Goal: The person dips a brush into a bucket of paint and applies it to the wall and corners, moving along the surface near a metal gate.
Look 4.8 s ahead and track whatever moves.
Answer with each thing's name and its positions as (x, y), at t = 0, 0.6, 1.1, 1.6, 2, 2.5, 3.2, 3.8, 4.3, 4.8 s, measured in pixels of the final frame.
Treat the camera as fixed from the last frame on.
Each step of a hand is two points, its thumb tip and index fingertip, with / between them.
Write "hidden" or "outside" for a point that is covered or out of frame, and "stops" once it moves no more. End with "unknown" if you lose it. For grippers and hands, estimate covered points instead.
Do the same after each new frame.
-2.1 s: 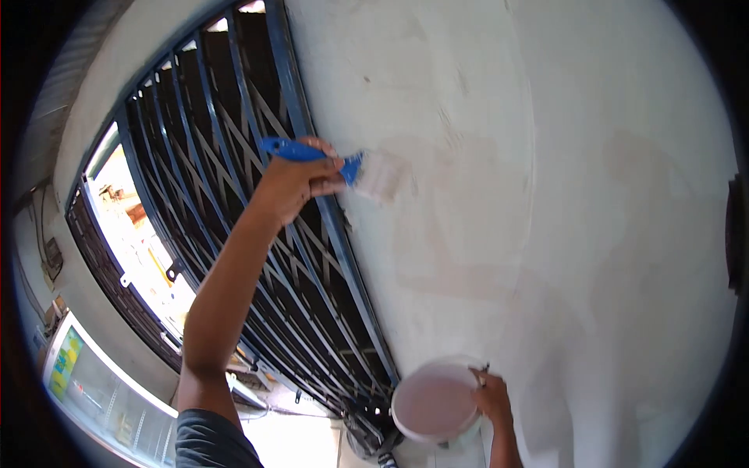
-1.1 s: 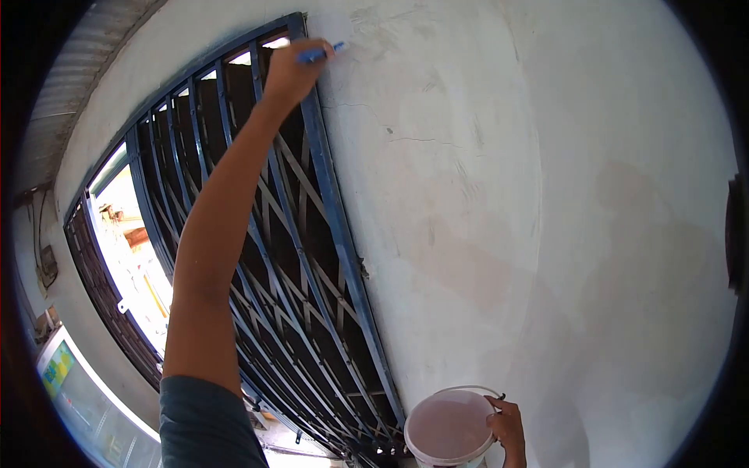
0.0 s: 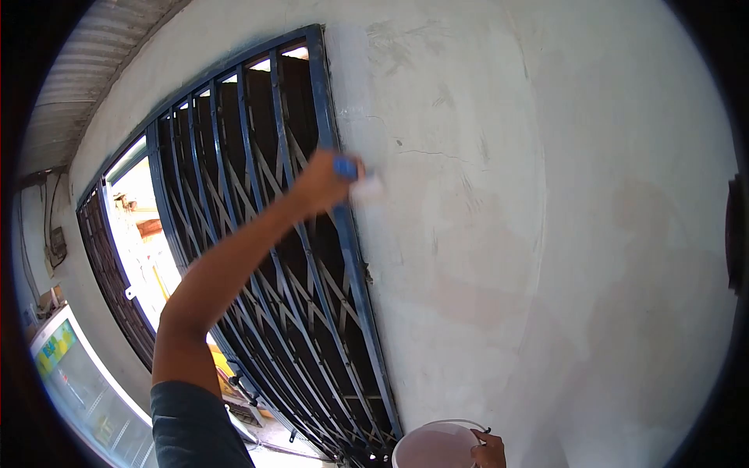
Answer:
blue-handled paintbrush: (356, 177) (370, 260) (367, 58) (389, 98) (396, 36) (363, 36) (367, 64) (395, 109) (402, 252) (387, 353)
white paint bucket: (438, 450) (426, 458) (429, 438) (428, 430) (435, 430) (442, 434) (433, 454) outside outside outside
left hand: (354, 180)/(360, 180) (362, 264)/(371, 261) (364, 49)/(366, 49) (384, 93)/(389, 91) (391, 40)/(397, 39) (374, 57)/(375, 55) (375, 86)/(381, 86) (403, 128)/(411, 120) (397, 258)/(411, 250) (378, 347)/(392, 344)
right hand: (476, 447)/(474, 429) (466, 453)/(461, 435) (465, 445)/(461, 426) (461, 438)/(456, 419) (469, 437)/(466, 419) (478, 441)/(476, 423) (471, 455)/(467, 437) outside/(474, 453) outside/(482, 461) outside

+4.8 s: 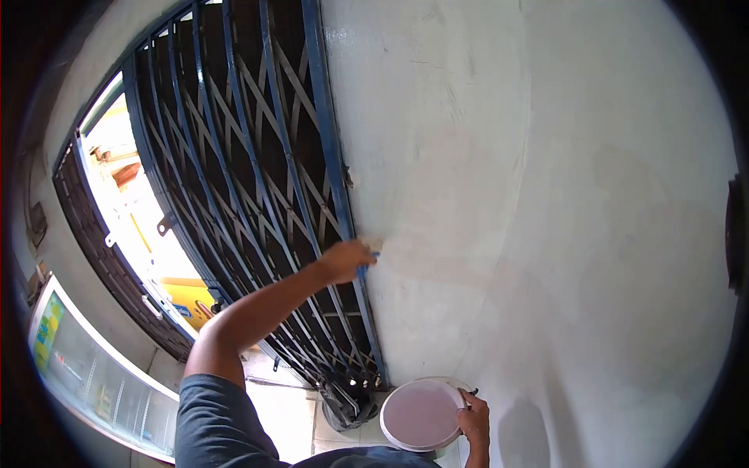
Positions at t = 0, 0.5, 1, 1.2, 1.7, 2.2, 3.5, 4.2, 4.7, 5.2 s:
blue-handled paintbrush: (367, 260) (382, 277) (338, 409) (354, 406) (358, 401) (363, 400) (390, 369) (384, 372) (338, 349) (327, 356)
white paint bucket: (423, 415) (395, 430) (378, 425) (364, 417) (346, 410) (347, 390) (390, 363) (390, 362) (394, 356) (394, 354)
left hand: (359, 254)/(373, 251) (375, 279)/(389, 275) (338, 415)/(345, 407) (352, 412)/(361, 408) (354, 402)/(368, 405) (362, 397)/(374, 396) (389, 374)/(395, 373) (382, 375)/(387, 371) (323, 346)/(325, 345) (323, 358)/(318, 353)
right hand: (462, 412)/(462, 390) (437, 432)/(441, 409) (418, 421)/(417, 394) (402, 413)/(397, 382) (385, 398)/(373, 368) (387, 383)/(377, 354) (432, 362)/(423, 330) (432, 360)/(422, 329) (432, 352)/(429, 325) (430, 350)/(429, 324)

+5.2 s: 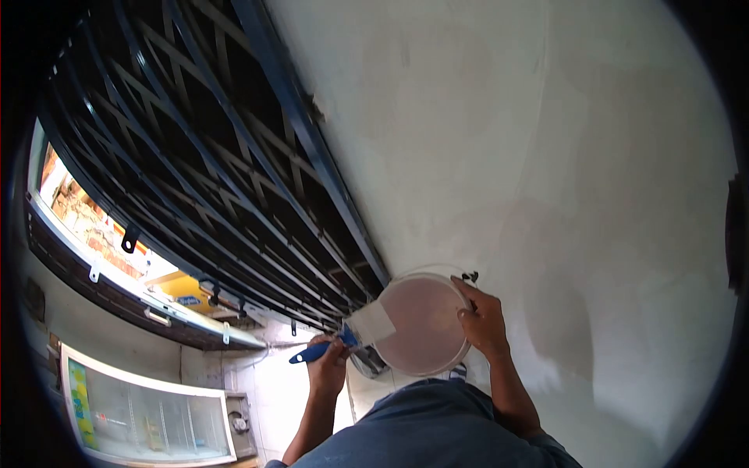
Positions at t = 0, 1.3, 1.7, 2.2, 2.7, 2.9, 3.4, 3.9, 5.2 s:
blue-handled paintbrush: (343, 338) hidden outside outside hidden (414, 21) outside outside hidden
white paint bucket: (421, 325) (453, 299) (448, 285) (462, 286) (444, 292) (431, 298) (459, 302) (474, 292) (451, 282)
right hand: (464, 313)/(457, 280) (491, 302)/(487, 277) (486, 292)/(485, 268) (498, 301)/(496, 277) (478, 308)/(481, 284) (466, 317)/(469, 293) (493, 314)/(496, 290) (507, 307)/(507, 283) (482, 299)/(482, 278)

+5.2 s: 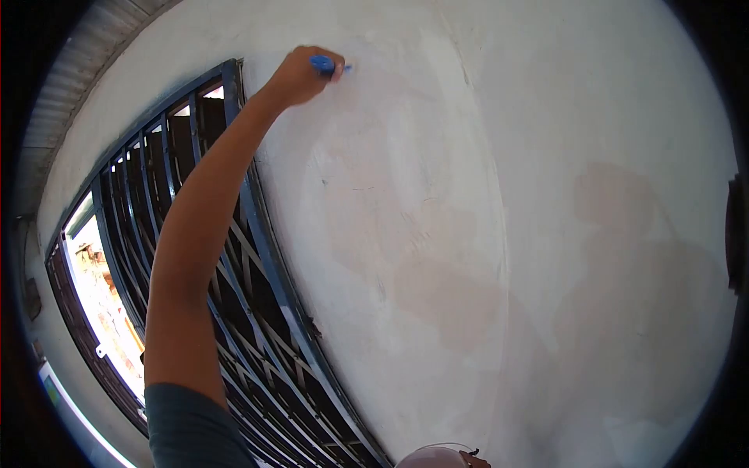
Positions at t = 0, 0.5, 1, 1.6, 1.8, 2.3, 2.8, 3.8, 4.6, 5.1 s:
blue-handled paintbrush: (331, 66) (412, 66) (439, 165) (367, 287) (304, 74) (400, 20) (484, 202) (466, 140) outside (410, 450)
white paint bucket: (432, 459) (436, 456) (441, 464) outside outside (446, 467) (464, 463) outside outside (403, 462)
left hand: (329, 69)/(329, 67) (404, 66)/(412, 62) (434, 166)/(441, 164) (355, 280)/(372, 274) (319, 94)/(318, 95) (416, 35)/(407, 40) (493, 205)/(490, 207) (461, 148)/(471, 147) outside (415, 454)/(422, 447)
right hand: outside/(463, 453) (463, 467)/(463, 450) outside/(472, 458) outside/(473, 459) outside/(470, 458) outside/(477, 461) outside/(492, 462) outside/(482, 455) (451, 453)/(439, 430) (441, 447)/(432, 423)

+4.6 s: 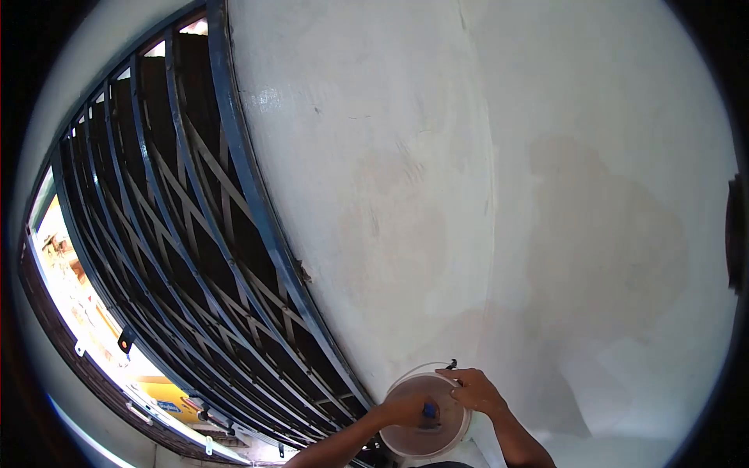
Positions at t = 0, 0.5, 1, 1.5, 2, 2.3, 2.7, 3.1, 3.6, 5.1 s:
blue-handled paintbrush: (429, 412) (415, 393) (410, 372) (404, 387) (410, 396) (399, 394) (369, 393) (367, 411) (431, 18) (476, 167)
white paint bucket: (424, 417) (412, 406) (400, 388) (402, 385) (412, 386) (421, 385) (427, 390) (427, 405) (457, 413) (462, 409)
left hand: (437, 419)/(438, 414) (422, 397)/(426, 389) (408, 376)/(414, 370) (400, 390)/(409, 388) (406, 400)/(415, 398) (392, 387)/(393, 387) (332, 394)/(344, 394) (349, 408)/(359, 403) (442, 31)/(437, 28) (477, 171)/(483, 171)
right hand: (456, 391)/(440, 369) (448, 386)/(434, 362) (440, 378)/(430, 349) (442, 380)/(436, 350) (449, 383)/(444, 353) (458, 384)/(455, 354) (466, 388)/(467, 358) (465, 400)/(463, 373) (496, 413)/(491, 392) (496, 415)/(494, 393)

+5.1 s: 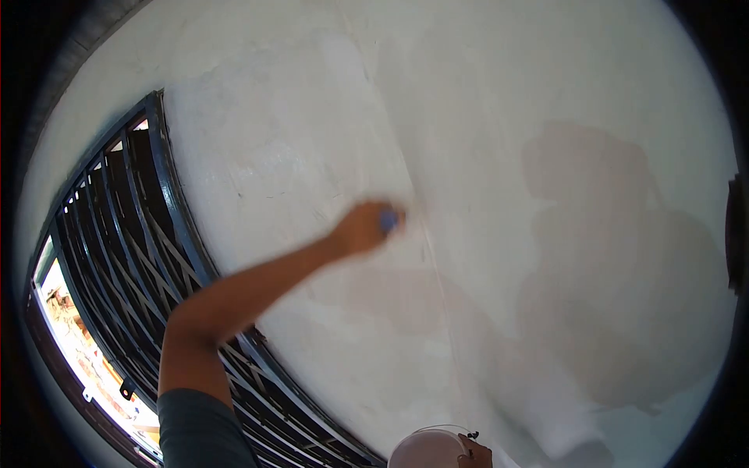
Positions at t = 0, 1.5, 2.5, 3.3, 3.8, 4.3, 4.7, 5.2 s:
blue-handled paintbrush: (390, 220) (391, 197) (324, 129) (340, 120) (298, 180) (317, 208) (328, 347) (346, 295)
white paint bucket: (428, 452) outside outside outside outside outside outside outside
left hand: (390, 224)/(398, 223) (378, 197)/(386, 194) (316, 144)/(327, 133) (333, 122)/(339, 118) (299, 203)/(306, 197) (303, 222)/(320, 207) (318, 333)/(324, 329) (344, 297)/(351, 290)
right hand: (466, 456)/(463, 434) outside/(478, 451) outside/(470, 461) outside/(472, 450) outside/(437, 458) outside outside outside

